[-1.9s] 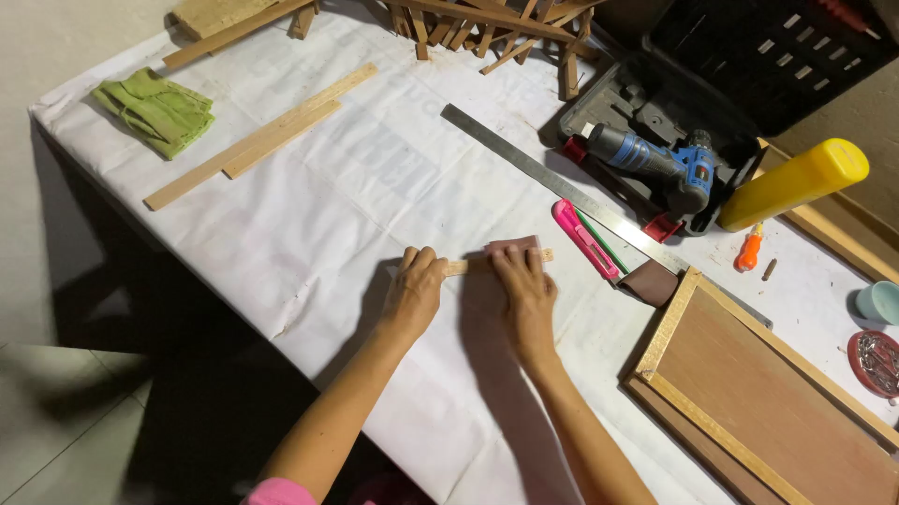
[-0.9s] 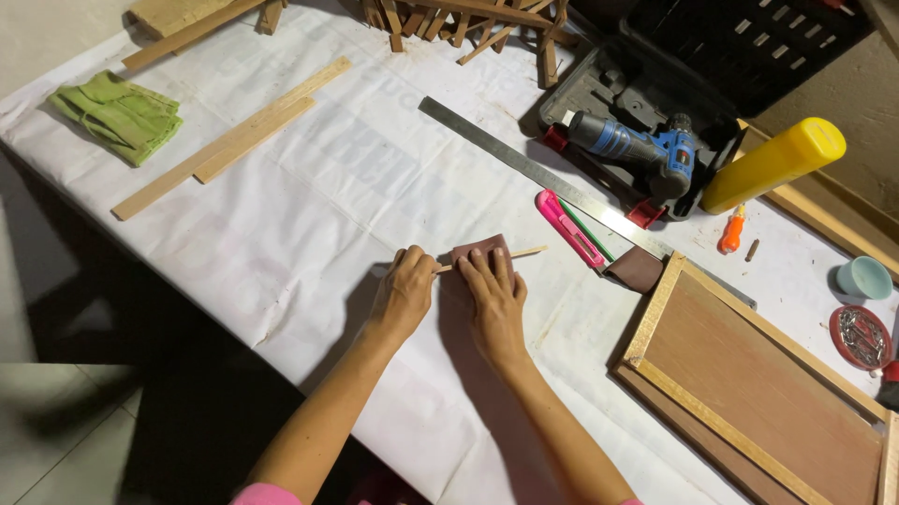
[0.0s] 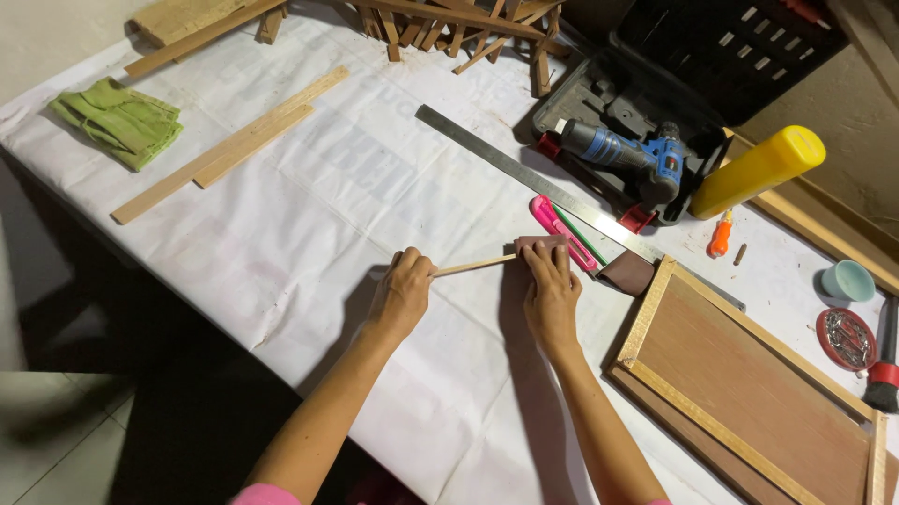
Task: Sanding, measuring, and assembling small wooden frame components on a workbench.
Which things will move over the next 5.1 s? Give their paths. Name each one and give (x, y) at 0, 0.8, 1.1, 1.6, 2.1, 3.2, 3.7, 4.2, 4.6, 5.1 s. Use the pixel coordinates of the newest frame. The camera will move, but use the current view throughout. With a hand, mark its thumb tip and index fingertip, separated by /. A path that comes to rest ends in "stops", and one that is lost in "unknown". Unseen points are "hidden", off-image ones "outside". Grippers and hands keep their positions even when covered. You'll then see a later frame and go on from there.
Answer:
short wooden strip: (475, 265) (469, 265) (469, 269) (472, 268) (472, 260) (468, 264) (471, 263) (444, 278) (393, 278) (318, 188)
folded reddish-brown sandpaper: (542, 252) (526, 259) (508, 258) (537, 258) (469, 264) (505, 252) (526, 246) (495, 238) (440, 234) (364, 142)
left hand: (429, 275)/(430, 273) (431, 276)/(428, 286) (433, 279)/(431, 286) (432, 278)/(431, 287) (432, 277)/(437, 279) (428, 276)/(431, 280) (423, 282)/(444, 263) (421, 304)/(417, 283) (376, 305)/(368, 288) (306, 215)/(292, 195)
right hand: (536, 279)/(524, 249) (524, 282)/(510, 257) (508, 285)/(494, 255) (535, 281)/(522, 254) (465, 301)/(450, 266) (506, 282)/(491, 253) (531, 275)/(529, 239) (490, 286)/(481, 243) (438, 263)/(424, 240) (365, 166)/(349, 145)

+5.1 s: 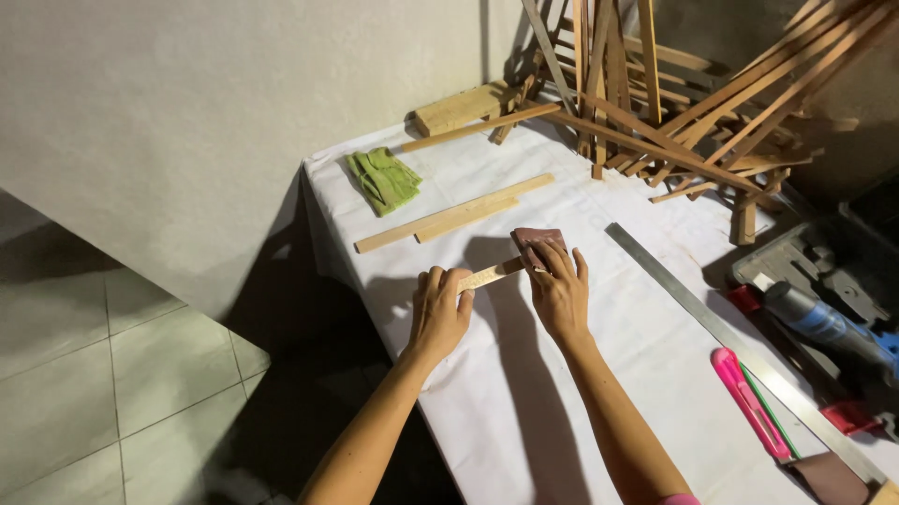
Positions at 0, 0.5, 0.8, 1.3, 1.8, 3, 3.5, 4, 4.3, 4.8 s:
short wooden strip: (489, 275) (471, 224) (467, 222) (469, 220) (461, 229) stops
folded reddish-brown sandpaper: (539, 248) (518, 211) (514, 210) (512, 212) (532, 259) (636, 287) (630, 279) (635, 276) (628, 266) (628, 266)
left hand: (470, 293)/(467, 274) (457, 240)/(453, 225) (456, 237)/(453, 223) (456, 238)/(453, 221) (509, 269)/(500, 226) (650, 281)/(659, 247) (639, 269)/(646, 245) (662, 298)/(673, 275) (684, 358)/(702, 344) (751, 499)/(771, 485)
right hand: (532, 268)/(526, 247) (510, 225)/(500, 202) (507, 219)/(495, 200) (517, 225)/(497, 197) (549, 276)/(534, 246) (665, 298)/(724, 292) (650, 295)/(693, 284) (654, 319)/(685, 296) (678, 378)/(707, 351) outside/(780, 495)

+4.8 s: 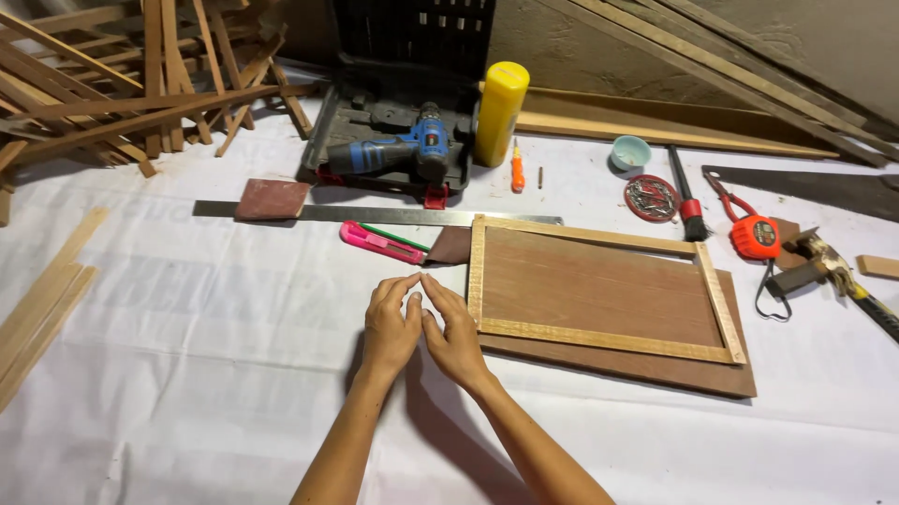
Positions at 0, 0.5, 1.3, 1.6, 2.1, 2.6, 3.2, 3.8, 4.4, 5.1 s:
orange tape measure: (756, 237) (756, 237) (756, 237) (756, 237) (756, 237) (756, 237) (764, 247) (784, 238) (764, 268) (609, 285)
left hand: (415, 296)/(419, 274) (501, 314)/(501, 296) (632, 324)/(635, 306) (702, 312)/(703, 297) (827, 298)/(835, 283) (819, 268)/(825, 244) (775, 265)/(779, 214) (799, 267)/(805, 199) (803, 294)/(786, 234) (648, 312)/(611, 262)
right hand: (425, 314)/(424, 276) (507, 338)/(506, 297) (642, 328)/(645, 298) (709, 319)/(714, 289) (834, 306)/(843, 280) (830, 275)/(841, 250) (786, 256)/(809, 231) (820, 248)/(844, 219) (824, 265)/(804, 250) (661, 281)/(645, 268)

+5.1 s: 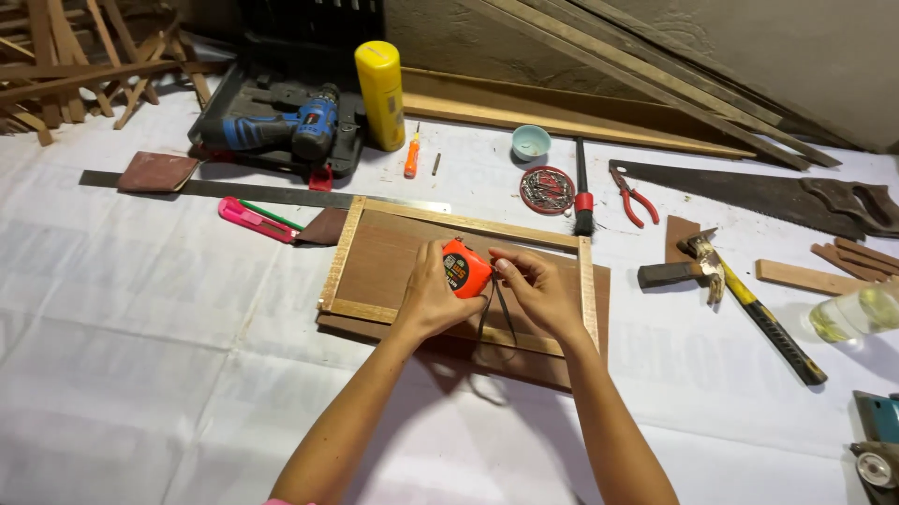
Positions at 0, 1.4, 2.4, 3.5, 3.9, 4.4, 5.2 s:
orange tape measure: (465, 269) (409, 256) (430, 298) (390, 322) (372, 325) (364, 328) (385, 310)
rectangular wooden frame: (464, 278) (457, 278) (467, 301) (454, 305) stops
left hand: (479, 297)/(451, 243) (422, 282)/(396, 230) (443, 328)/(420, 277) (404, 356)/(380, 292) (384, 358)/(366, 299) (373, 366)/(368, 298) (393, 350)/(386, 280)
right hand: (500, 265)/(491, 252) (452, 222)/(443, 203) (462, 247)/(456, 230) (413, 290)/(409, 294) (403, 294)/(401, 297) (400, 300)/(396, 301) (415, 289)/(409, 283)

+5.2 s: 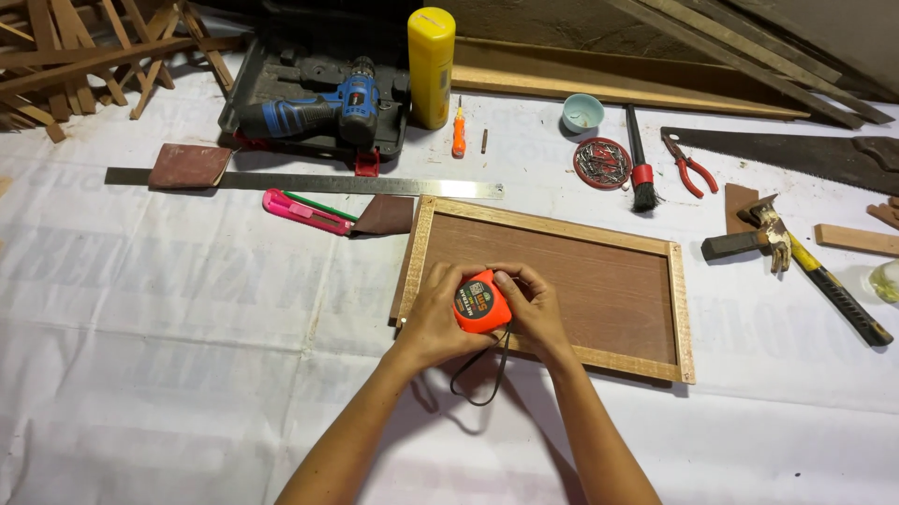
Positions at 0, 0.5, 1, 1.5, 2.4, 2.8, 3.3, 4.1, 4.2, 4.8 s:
short wooden strip: outside outside outside outside outside outside outside (139, 244) (174, 242) (313, 284)
left hand: (492, 341)/(478, 270) (495, 338)/(482, 269) (493, 346)/(479, 269) (374, 320)/(363, 282) outside outside outside (132, 274)/(128, 261) (163, 270)/(159, 257) (309, 310)/(301, 296)
right hand: (499, 277)/(490, 270) (498, 282)/(494, 265) (493, 286)/(492, 266) (374, 304)/(368, 276) (4, 317)/outside outside outside (122, 255)/(109, 248) (156, 254)/(142, 245) (312, 297)/(299, 289)

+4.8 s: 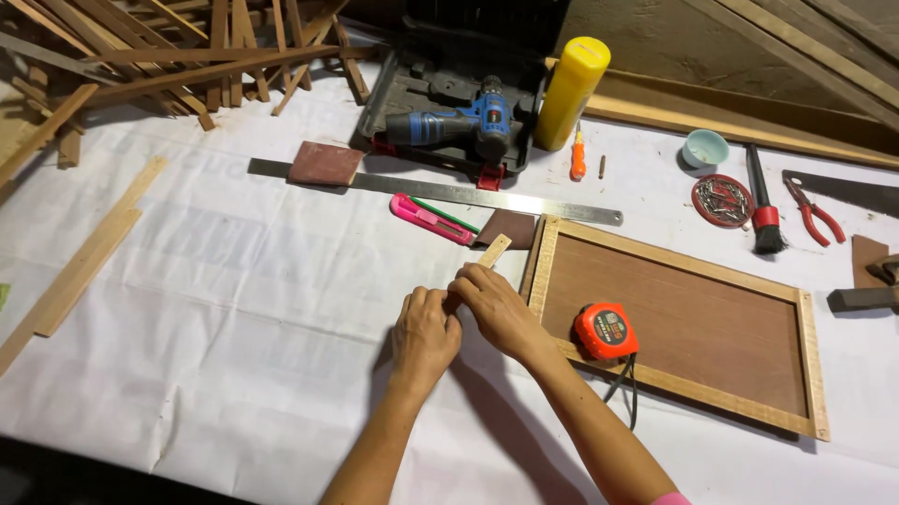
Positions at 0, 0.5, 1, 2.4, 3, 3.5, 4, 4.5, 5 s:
short wooden strip: (459, 290) (474, 315) stops
orange tape measure: (605, 331) (605, 331) (605, 331) (621, 318) (610, 307) (618, 301) (622, 304) (613, 310) (598, 280)
left hand: (451, 315)/(443, 301) (463, 347)/(457, 330) (550, 320)/(539, 298) (647, 344)/(611, 287) (634, 332)/(603, 277) (636, 327)/(619, 271) (638, 328)/(629, 277) (634, 342)/(634, 286) (609, 309)/(633, 255)
right hand: (464, 304)/(454, 295) (476, 327)/(475, 317) (560, 326)/(555, 291) (636, 296)/(632, 290) (634, 291)/(629, 289) (646, 287)/(647, 283) (656, 291)/(643, 284) (661, 294)/(652, 291) (649, 286)/(644, 276)

